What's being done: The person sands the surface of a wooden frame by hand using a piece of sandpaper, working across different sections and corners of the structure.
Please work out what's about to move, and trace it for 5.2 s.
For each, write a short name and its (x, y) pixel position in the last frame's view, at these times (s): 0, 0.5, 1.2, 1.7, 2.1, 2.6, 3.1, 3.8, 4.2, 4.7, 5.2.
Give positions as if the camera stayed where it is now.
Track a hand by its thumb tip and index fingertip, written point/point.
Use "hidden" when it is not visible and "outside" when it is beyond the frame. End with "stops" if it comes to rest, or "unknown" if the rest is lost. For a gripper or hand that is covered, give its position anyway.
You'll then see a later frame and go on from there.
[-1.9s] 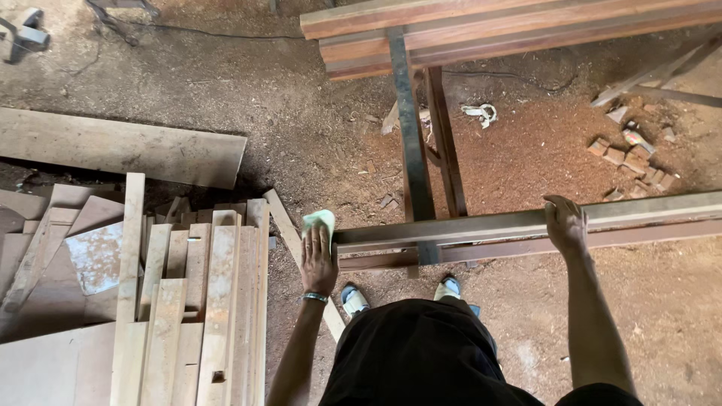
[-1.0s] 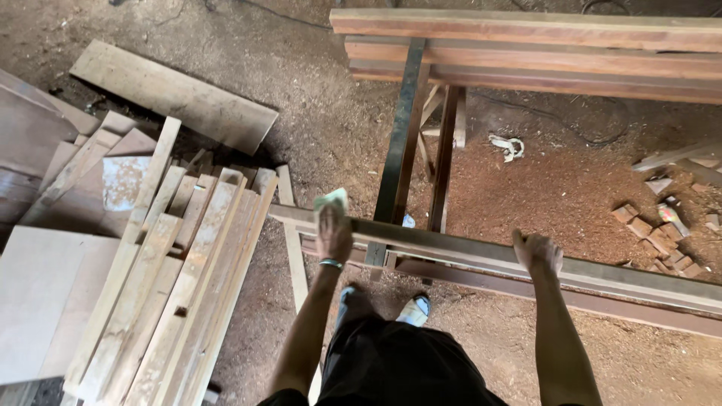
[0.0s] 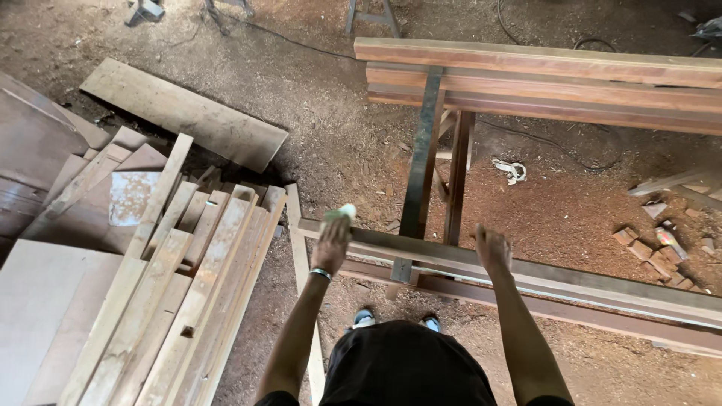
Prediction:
green and white sandpaper: (340, 215) (359, 218) (313, 216) (328, 219) (344, 221) (349, 214) (339, 212) (364, 215) (322, 211) (313, 211) (310, 209)
left hand: (343, 234)/(348, 215) (356, 238)/(363, 221) (325, 234)/(321, 215) (336, 243)/(334, 221) (351, 246)/(350, 225) (363, 236)/(356, 216) (355, 230)/(346, 213) (378, 231)/(372, 212) (340, 220)/(328, 205) (332, 223)/(323, 206) (327, 228)/(319, 209)

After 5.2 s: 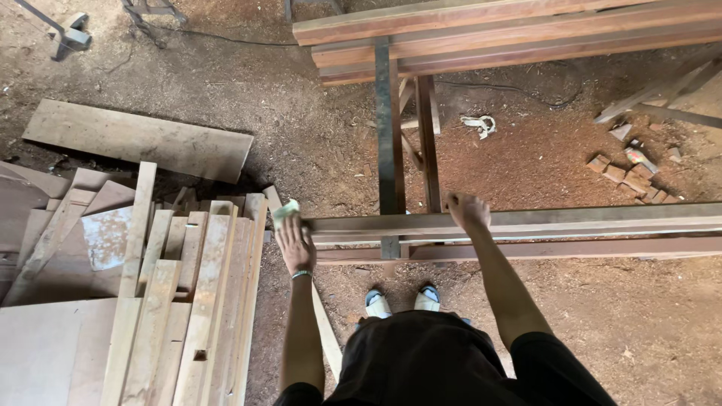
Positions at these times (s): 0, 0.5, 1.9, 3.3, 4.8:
green and white sandpaper: (285, 212) (300, 213) (397, 208) (389, 209) (291, 214)
left hand: (307, 227)/(295, 211) (315, 230)/(306, 213) (416, 220)/(403, 207) (408, 219)/(395, 206) (308, 233)/(298, 216)
right hand: (448, 195)/(457, 211) (450, 196)/(460, 210) (602, 186)/(598, 193) (604, 179)/(604, 193) (487, 193)/(492, 210)

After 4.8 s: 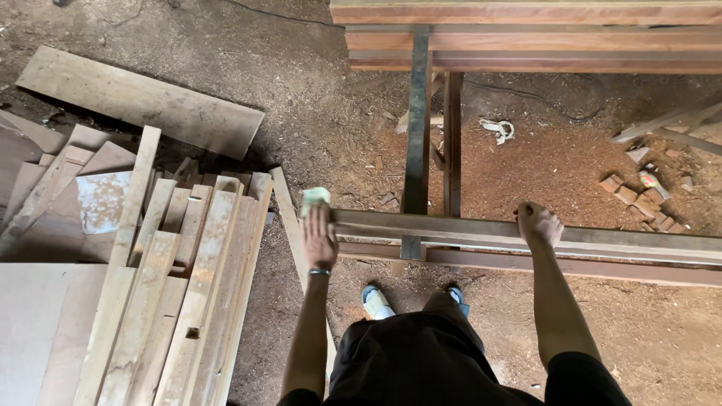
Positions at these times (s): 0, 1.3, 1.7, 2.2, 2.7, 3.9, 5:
green and white sandpaper: (316, 200) (338, 201) (305, 198) (303, 196) (298, 200) hidden (396, 208)
left hand: (332, 222)/(322, 202) (361, 226)/(348, 202) (326, 208)/(318, 195) (324, 206)/(314, 192) (318, 210)/(311, 195) (332, 208)/(331, 200) (409, 224)/(402, 204)

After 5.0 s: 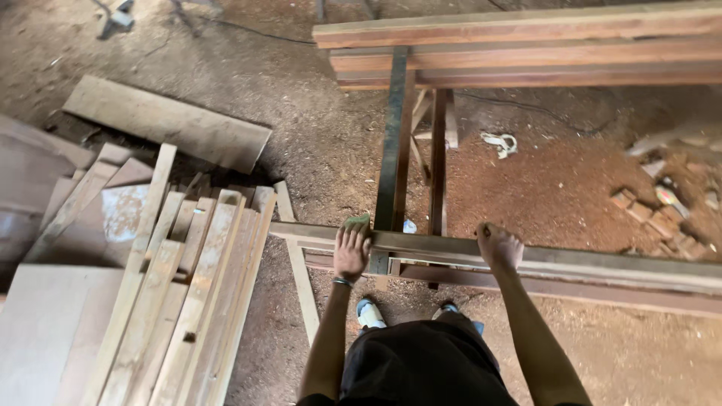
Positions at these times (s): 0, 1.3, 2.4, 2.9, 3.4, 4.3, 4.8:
green and white sandpaper: (357, 223) (324, 220) (325, 213) (326, 215) (363, 223) (434, 227) (414, 225)
left hand: (369, 239)/(364, 220) (328, 238)/(333, 218) (337, 230)/(332, 214) (340, 217)/(333, 211) (380, 236)/(369, 217) (440, 250)/(434, 228) (431, 238)/(421, 219)
right hand: (484, 220)/(487, 238) (475, 226)/(480, 243) (476, 224)/(487, 239) (476, 224)/(482, 242) (553, 210)/(538, 223) (599, 225)/(598, 238) (595, 226)/(596, 238)

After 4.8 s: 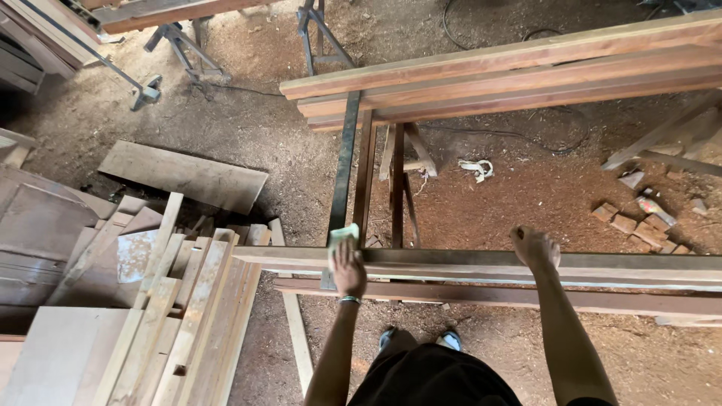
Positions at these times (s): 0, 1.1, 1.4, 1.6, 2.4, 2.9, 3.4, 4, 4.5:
green and white sandpaper: (344, 236) (318, 236) (348, 238) (326, 236) (351, 230) (359, 231) (339, 235) (370, 237) (404, 236)
left hand: (359, 247)/(351, 230) (334, 247)/(326, 232) (357, 262)/(353, 240) (341, 243)/(333, 231) (365, 246)/(358, 232) (373, 247)/(369, 232) (359, 249)/(348, 233) (389, 251)/(375, 236) (420, 256)/(409, 235)
right hand: (510, 227)/(518, 239) (511, 226)/(520, 237) (512, 225)/(519, 240) (512, 226)/(519, 240) (511, 224)/(517, 222) (502, 243)/(509, 235) (503, 244)/(511, 240) (507, 253)/(506, 247) (634, 214)/(641, 219)

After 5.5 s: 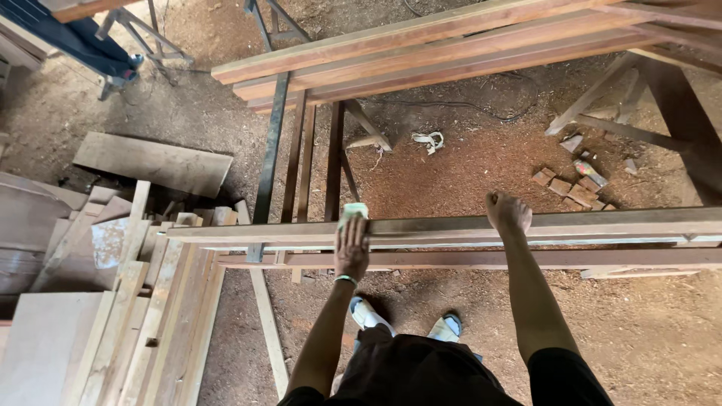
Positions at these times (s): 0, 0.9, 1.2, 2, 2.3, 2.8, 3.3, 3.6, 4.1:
green and white sandpaper: (354, 213) (373, 211) (376, 217) (366, 215) (349, 213) (345, 214) (388, 210) (409, 209) (416, 216)
left hand: (365, 237)/(359, 216) (378, 246)/(381, 214) (364, 252)/(367, 227) (337, 238)/(327, 220) stops
right hand: (489, 193)/(496, 209) (440, 203)/(446, 188) (373, 250)/(367, 219) (350, 219)/(355, 217) (334, 225)/(339, 211) (327, 229)/(337, 211) (364, 213)/(380, 203) (387, 214)/(397, 199) (395, 230)/(404, 210)

